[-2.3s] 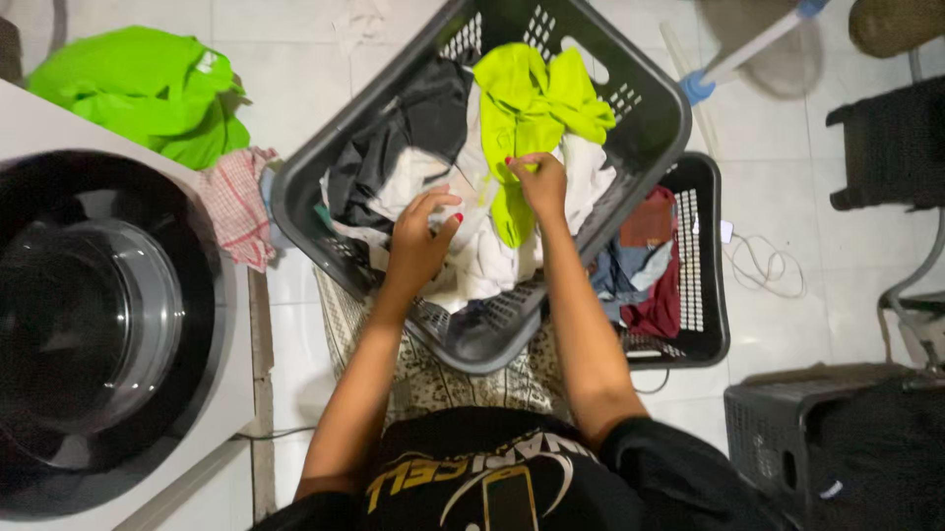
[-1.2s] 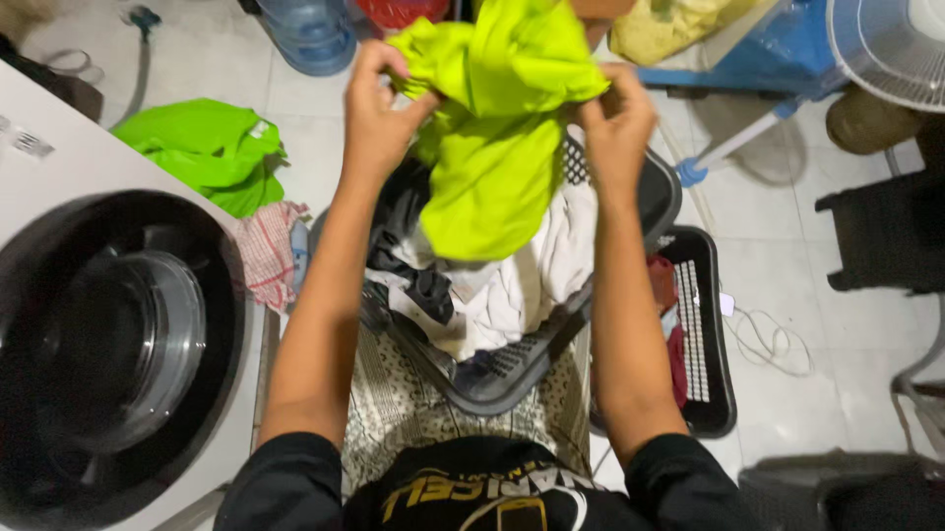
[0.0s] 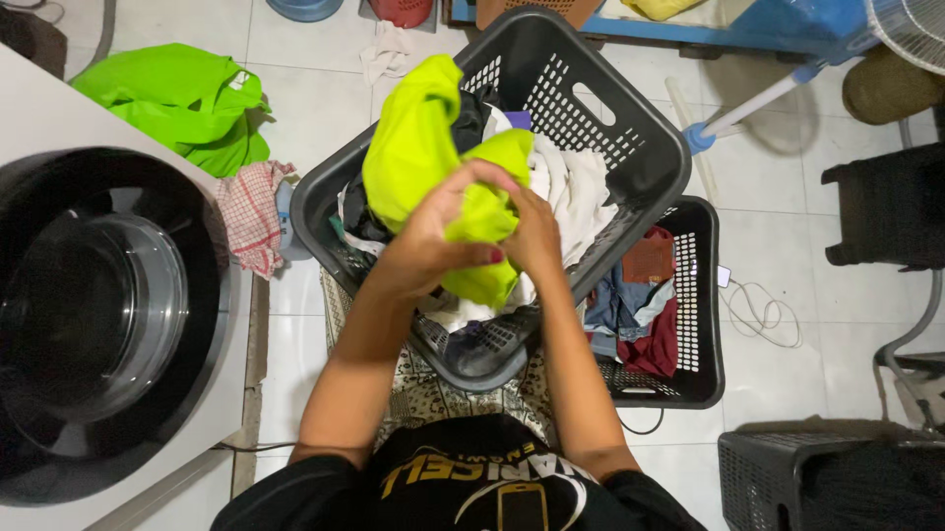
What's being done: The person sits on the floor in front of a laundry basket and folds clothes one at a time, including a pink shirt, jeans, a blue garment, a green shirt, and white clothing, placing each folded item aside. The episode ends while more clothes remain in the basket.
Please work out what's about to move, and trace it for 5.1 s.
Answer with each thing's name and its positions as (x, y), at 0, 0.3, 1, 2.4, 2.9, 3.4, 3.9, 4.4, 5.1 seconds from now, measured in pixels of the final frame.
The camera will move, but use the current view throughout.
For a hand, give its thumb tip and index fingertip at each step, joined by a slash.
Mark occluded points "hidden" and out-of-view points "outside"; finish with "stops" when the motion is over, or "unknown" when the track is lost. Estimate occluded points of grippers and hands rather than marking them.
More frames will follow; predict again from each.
neon yellow-green shirt: (440, 170) (466, 194) (467, 258) (484, 221) (463, 228) (538, 255) (491, 234) (470, 218) (478, 162)
left hand: (500, 259)/(507, 188) (486, 253)/(430, 146) (472, 222)/(496, 183) (470, 219)/(472, 169) (476, 182)/(478, 165) (483, 229)/(445, 190) (470, 144)/(500, 136) (467, 251)/(434, 153) (472, 201)/(442, 104)
right hand: (499, 232)/(503, 190) (524, 218)/(531, 191) (518, 252)/(514, 216) (564, 214)/(570, 200) (533, 242)/(550, 232) (700, 168)/(671, 157) (581, 246)/(584, 234) (645, 175)/(638, 178) (584, 150)/(579, 153)

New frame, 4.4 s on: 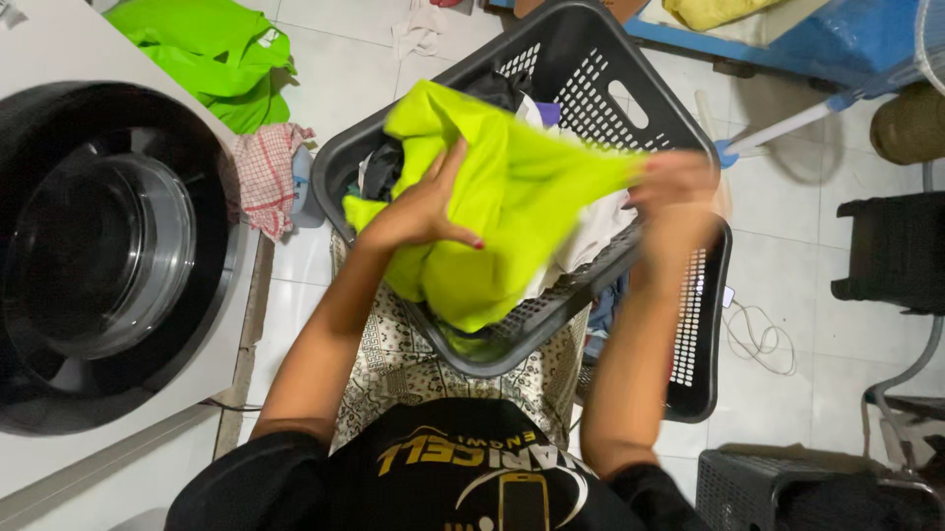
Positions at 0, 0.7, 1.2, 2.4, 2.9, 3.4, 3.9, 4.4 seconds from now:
neon yellow-green shirt: (487, 204) (503, 148) (589, 167) (460, 185) (551, 219) (483, 241) (505, 240) (507, 233)
left hand: (480, 236)/(460, 132) (492, 186)/(475, 82) (464, 201)/(460, 163) (470, 108)/(419, 4) (471, 165)/(480, 132) (506, 213)/(495, 106) (469, 177)/(497, 152) (453, 181)/(459, 158)
right hand: (672, 181)/(663, 183) (613, 148)/(606, 151) (743, 138)/(721, 107) (490, 216)/(485, 211) (711, 172)/(718, 158) (539, 205)/(531, 175) (610, 213)/(641, 141) (576, 205)/(573, 188)

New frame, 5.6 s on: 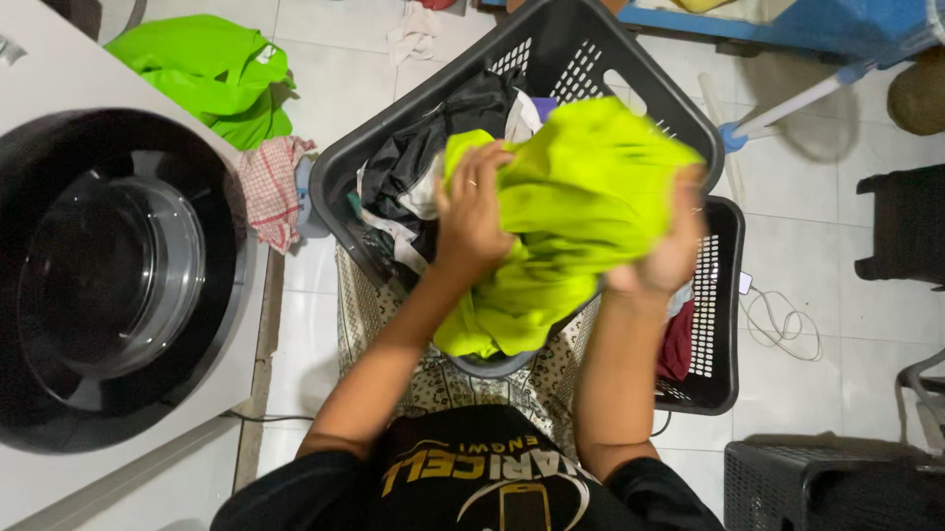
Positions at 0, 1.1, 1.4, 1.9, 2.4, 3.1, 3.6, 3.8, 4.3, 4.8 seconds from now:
neon yellow-green shirt: (564, 218) (544, 193) (532, 188) (485, 220) (532, 215) (528, 179) (608, 202) (589, 209) (448, 165) (551, 194)
left hand: (500, 230)/(498, 162) (395, 112)/(406, 104) (546, 203)/(538, 192) (502, 170)/(506, 170) (389, 131)/(380, 120) (509, 121)/(509, 155) (427, 107)/(433, 98) (537, 209)/(504, 167) (525, 76)/(531, 108) (430, 129)/(444, 99)
right hand: (699, 166)/(658, 138) (726, 143)/(698, 138) (649, 145)/(645, 150) (544, 202)/(547, 187) (695, 161)/(654, 141) (623, 170)/(654, 117) (704, 149)/(717, 135) (673, 166)/(691, 127) (505, 230)/(505, 203) (702, 97)/(706, 134)

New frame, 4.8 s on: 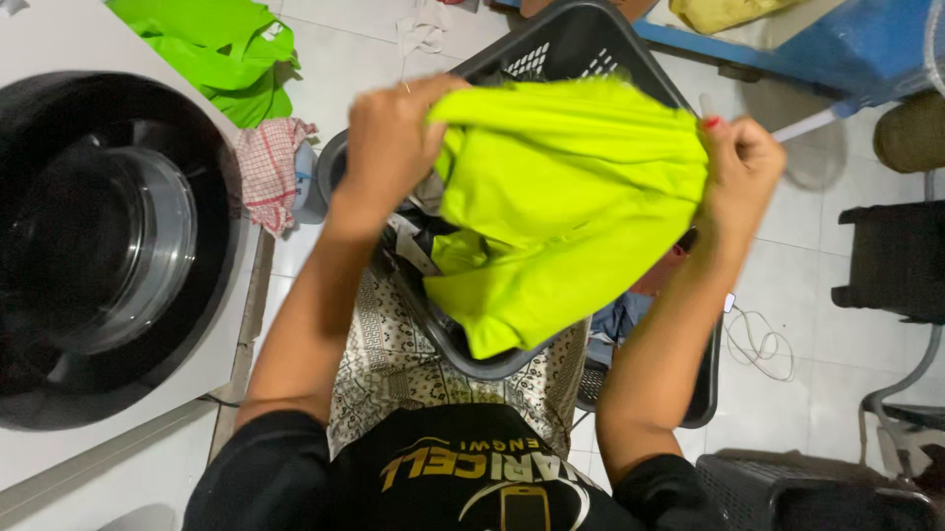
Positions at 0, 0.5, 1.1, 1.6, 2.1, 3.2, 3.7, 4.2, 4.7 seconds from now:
neon yellow-green shirt: (558, 199) (529, 184) (511, 176) (513, 189) (512, 174) (512, 235) (465, 188) (576, 202) (577, 110)
left hand: (443, 123)/(460, 94) (554, 107)/(543, 33) (337, 116)/(326, 48) (501, 172)/(487, 105) (502, 195)/(504, 178) (459, 201)/(489, 175) (431, 121)/(452, 111) (381, 113)/(355, 87) (492, 178)/(492, 158)
right hand: (714, 117)/(714, 153) (544, 199)/(557, 183) (743, 168)/(727, 193) (706, 160)/(678, 154) (728, 170)/(699, 181) (596, 189)/(604, 169) (537, 225)/(546, 222) (749, 170)/(716, 137) (708, 148)/(752, 118)

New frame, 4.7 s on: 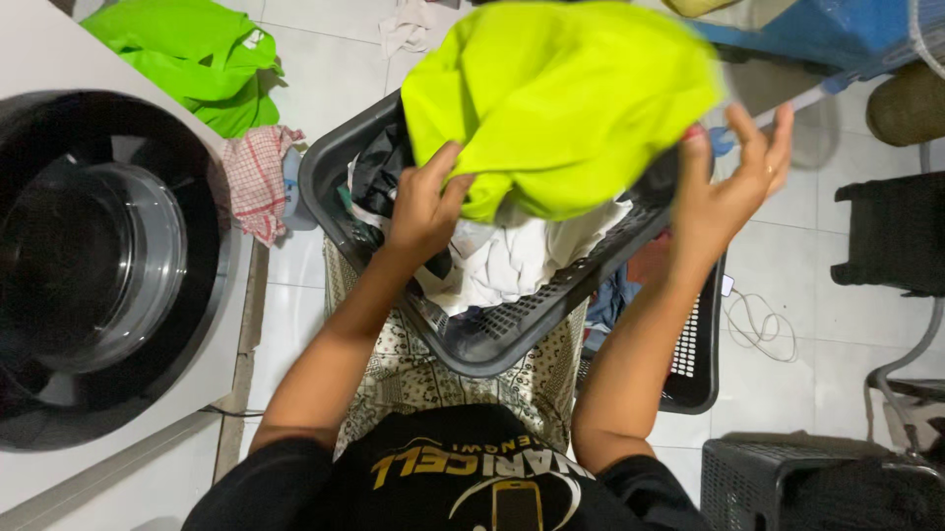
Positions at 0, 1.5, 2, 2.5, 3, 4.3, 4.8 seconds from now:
neon yellow-green shirt: (554, 106) (557, 220) (556, 226) (437, 149) (522, 201) (591, 237) (613, 250)
left hand: (473, 179)/(472, 158) (496, 298)/(511, 266) (457, 156)/(467, 130) (427, 87)/(409, 49) (251, 42)/(239, 32) (557, 334)/(561, 333) (536, 245)/(538, 210)
right hand: (686, 138)/(728, 105) (590, 154)/(588, 131) (656, 171)/(668, 137) (517, 196)/(515, 191) (743, 119)/(751, 119) (786, 228)/(775, 213) (812, 247)/(797, 235)

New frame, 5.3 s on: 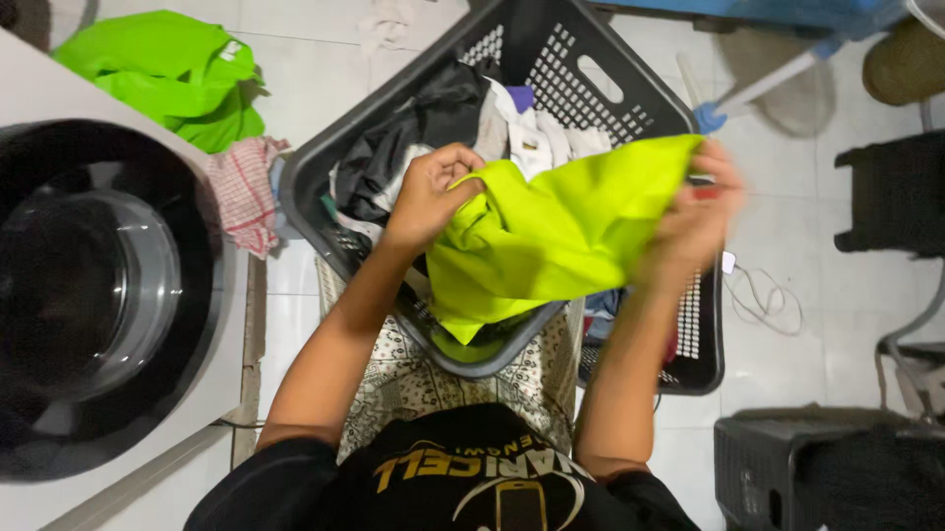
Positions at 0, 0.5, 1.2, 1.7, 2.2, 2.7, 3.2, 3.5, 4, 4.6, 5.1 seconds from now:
neon yellow-green shirt: (546, 233) (438, 233) (450, 232) (464, 219) (555, 215) (824, 252) (684, 284) stops
white sock: hidden hidden hidden hidden hidden (529, 194) (529, 194) (531, 162) (510, 285) (478, 215) (549, 199)
white cloth: (582, 145) (582, 145) (582, 145) (582, 145) (582, 145) (582, 145) (582, 145) (582, 145) (582, 145) (586, 163) (769, 229)
left hand: (480, 186)/(476, 174) (395, 152)/(416, 138) (453, 169)/(462, 180) (491, 266)/(467, 179) (465, 234)/(477, 219) (460, 242)/(469, 231) (423, 229)/(420, 210) (434, 248)/(427, 216) (500, 312)/(508, 263) (487, 235)/(467, 181) (527, 221)/(511, 193)
right hand: (674, 197)/(693, 177) (475, 221)/(493, 192) (483, 210)/(478, 204) (529, 195)/(536, 197) (595, 230)/(658, 182) (751, 300)/(793, 306) (535, 202)/(550, 174) (503, 189)/(512, 179) (586, 253)/(589, 247) (568, 206)/(572, 201) (876, 269)/(909, 261)

